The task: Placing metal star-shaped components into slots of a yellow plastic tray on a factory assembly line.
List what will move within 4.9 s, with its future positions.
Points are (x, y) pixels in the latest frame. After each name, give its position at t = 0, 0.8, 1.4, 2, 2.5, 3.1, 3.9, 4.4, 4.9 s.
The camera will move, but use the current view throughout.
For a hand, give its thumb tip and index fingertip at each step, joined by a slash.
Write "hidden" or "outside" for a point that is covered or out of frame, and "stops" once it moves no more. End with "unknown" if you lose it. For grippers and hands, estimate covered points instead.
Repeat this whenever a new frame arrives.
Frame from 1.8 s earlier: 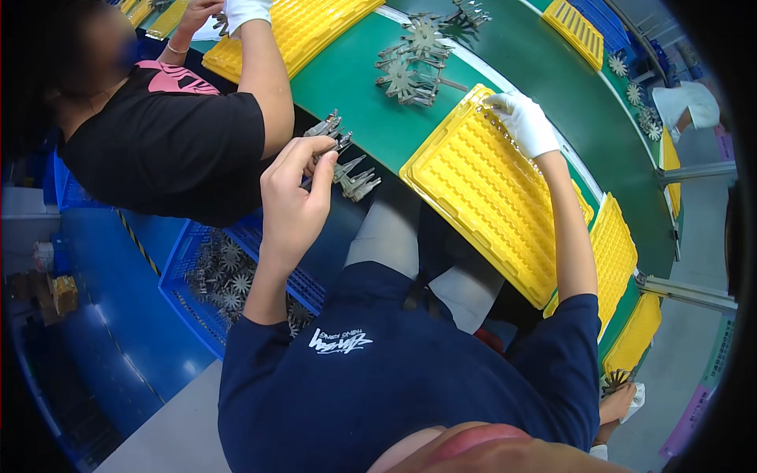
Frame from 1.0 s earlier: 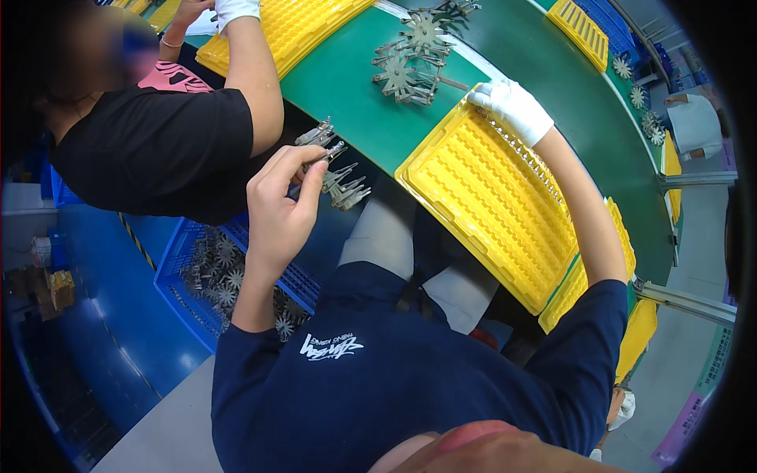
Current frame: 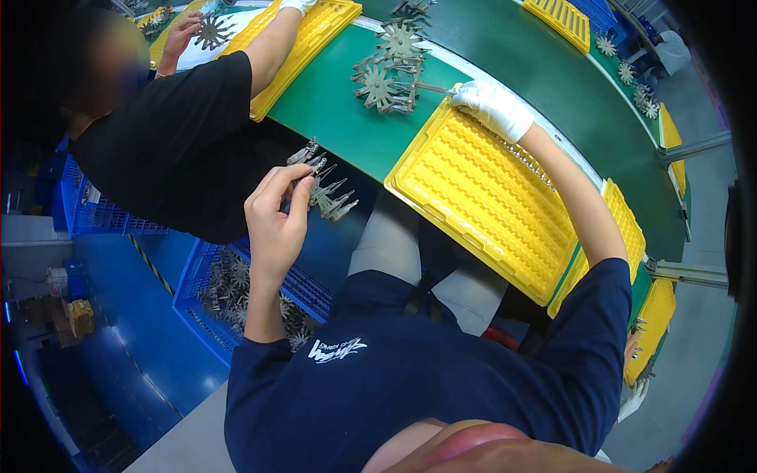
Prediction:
star-shaped metal clip rack: (319, 183) (315, 188) (319, 187) (320, 190) (322, 189) (331, 191) (329, 193) (325, 200) (326, 192)
left hand: (309, 181)/(309, 173) (306, 185)/(307, 177) (309, 185)/(309, 176) (312, 189)/(310, 180) (310, 186)/(310, 180) (321, 184)/(320, 178) (320, 189)/(319, 182) (322, 192)/(320, 183) (311, 188)/(311, 182)
right hand: (460, 109)/(454, 105) (474, 117)/(458, 111) (463, 109)/(458, 103) (463, 110)/(452, 103) (459, 103)/(451, 99) (457, 114)/(453, 110) (458, 107)/(459, 104) (469, 108)/(467, 103) (455, 108)/(453, 103)

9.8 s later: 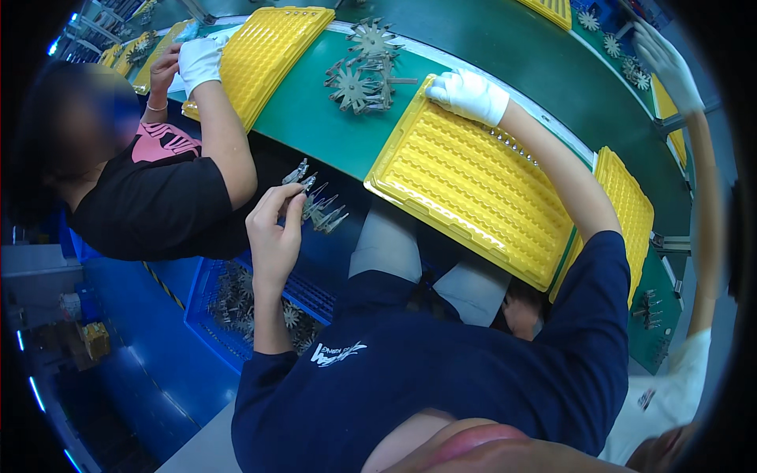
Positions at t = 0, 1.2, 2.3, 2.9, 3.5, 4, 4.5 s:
star-shaped metal clip rack: (312, 201) (328, 203) (374, 203) (379, 214) (334, 188) (334, 190) (352, 213)
left hand: (300, 198)/(300, 192) (320, 199)/(319, 190) (373, 204)/(369, 193) (366, 205)/(367, 196) (344, 212)/(329, 190) (325, 196)/(325, 185) (344, 209)/(342, 199)
right hand: (438, 100)/(428, 93) (392, 136)/(393, 131) (400, 192)/(390, 171) (394, 198)/(383, 167) (447, 105)/(439, 102) (444, 100)/(435, 93) (380, 198)/(375, 180)

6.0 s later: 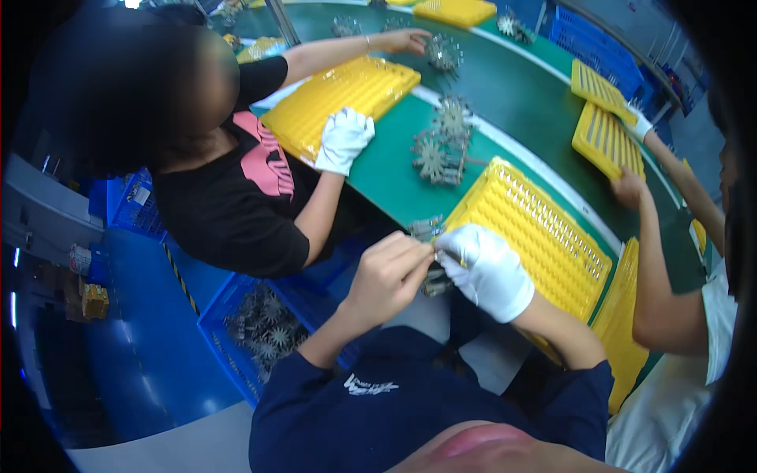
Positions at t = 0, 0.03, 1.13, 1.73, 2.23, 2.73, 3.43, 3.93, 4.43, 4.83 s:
star-shaped metal clip rack: (431, 255) (432, 252) (402, 224) (405, 224) (410, 227) (409, 226) (407, 234) (401, 236) (410, 228) (421, 232)
left hand: (427, 257)/(431, 248) (428, 257)/(431, 248) (410, 241)/(407, 218) (408, 234)/(407, 226) (402, 228)/(402, 223) (396, 223)/(397, 217) (399, 230)/(399, 222) (394, 231)/(396, 222) (402, 223)/(404, 213) (413, 226)/(417, 217)
right hand: (442, 260)/(440, 246) (442, 259)/(441, 246) (509, 217)/(505, 211) (512, 219)/(505, 214) (517, 221)/(514, 217) (522, 202)/(515, 196) (510, 187)/(507, 185) (514, 185)/(508, 179) (468, 203)/(465, 199) (443, 218)/(437, 208)

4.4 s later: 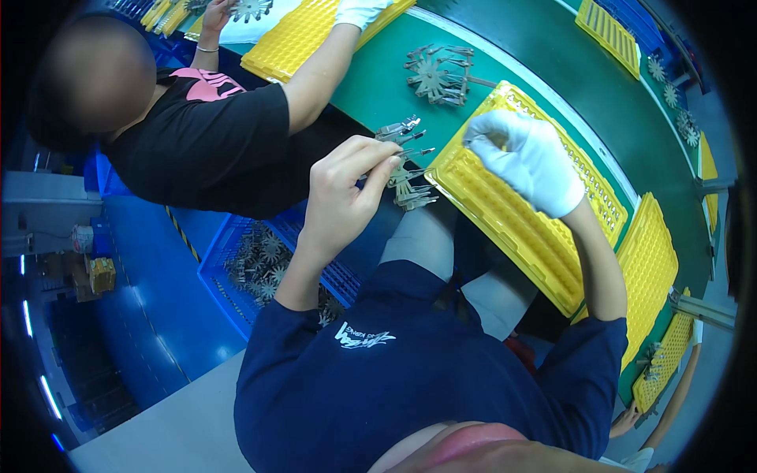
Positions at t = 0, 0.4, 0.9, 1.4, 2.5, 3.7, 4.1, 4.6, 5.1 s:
star-shaped metal clip rack: (401, 168) (415, 174) (419, 180) (428, 182) (414, 173) (441, 186) (439, 185) (438, 190) (434, 189)
left hand: (391, 162)/(394, 151) (405, 167)/(410, 156) (415, 179)/(419, 167) (417, 175)/(421, 165) (400, 167)/(401, 156) (430, 177)/(434, 167) (431, 179)/(437, 169) (434, 187)/(439, 177) (421, 179)/(424, 170)
right hand: (472, 140)/(468, 134) (441, 158)/(434, 145) (437, 175)/(432, 160) (454, 170)/(450, 153) (525, 128)/(519, 122) (466, 172)/(459, 152) (464, 175)/(455, 150) (468, 182)/(462, 160) (485, 163)/(483, 148)

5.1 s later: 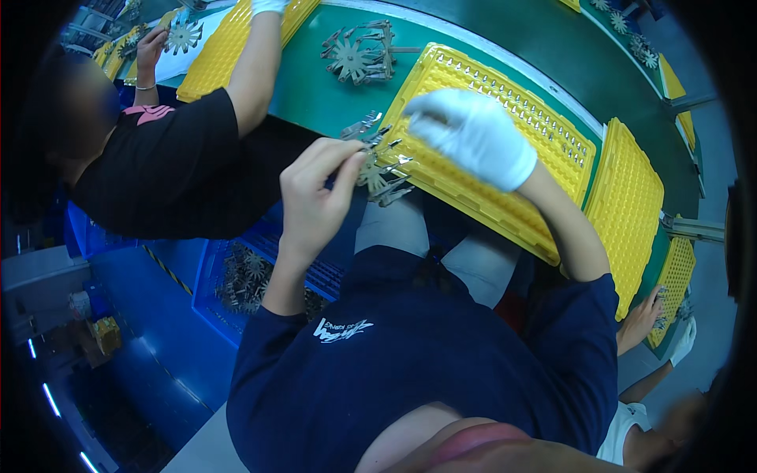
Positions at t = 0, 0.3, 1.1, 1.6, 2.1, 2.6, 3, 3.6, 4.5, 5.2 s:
star-shaped metal clip rack: (371, 163) (342, 144) (346, 148) (342, 151) (363, 158) (368, 162) (366, 161) (322, 145) (328, 154) (334, 155)
left hand: (355, 157)/(357, 147) (337, 148)/(331, 129) (334, 148)/(332, 137) (335, 147)/(332, 138) (350, 149)/(354, 139) (354, 159)/(355, 150) (354, 154)/(355, 143) (319, 159)/(315, 143) (317, 148)/(315, 137) (317, 147)/(317, 136)
right hand: (416, 123)/(413, 110) (479, 86)/(473, 80) (475, 87)/(469, 82) (450, 91)/(441, 84) (385, 136)/(376, 118) (382, 149)/(378, 134) (375, 147)/(370, 129) (491, 93)/(480, 87) (488, 92)/(480, 85) (486, 83)/(481, 76)

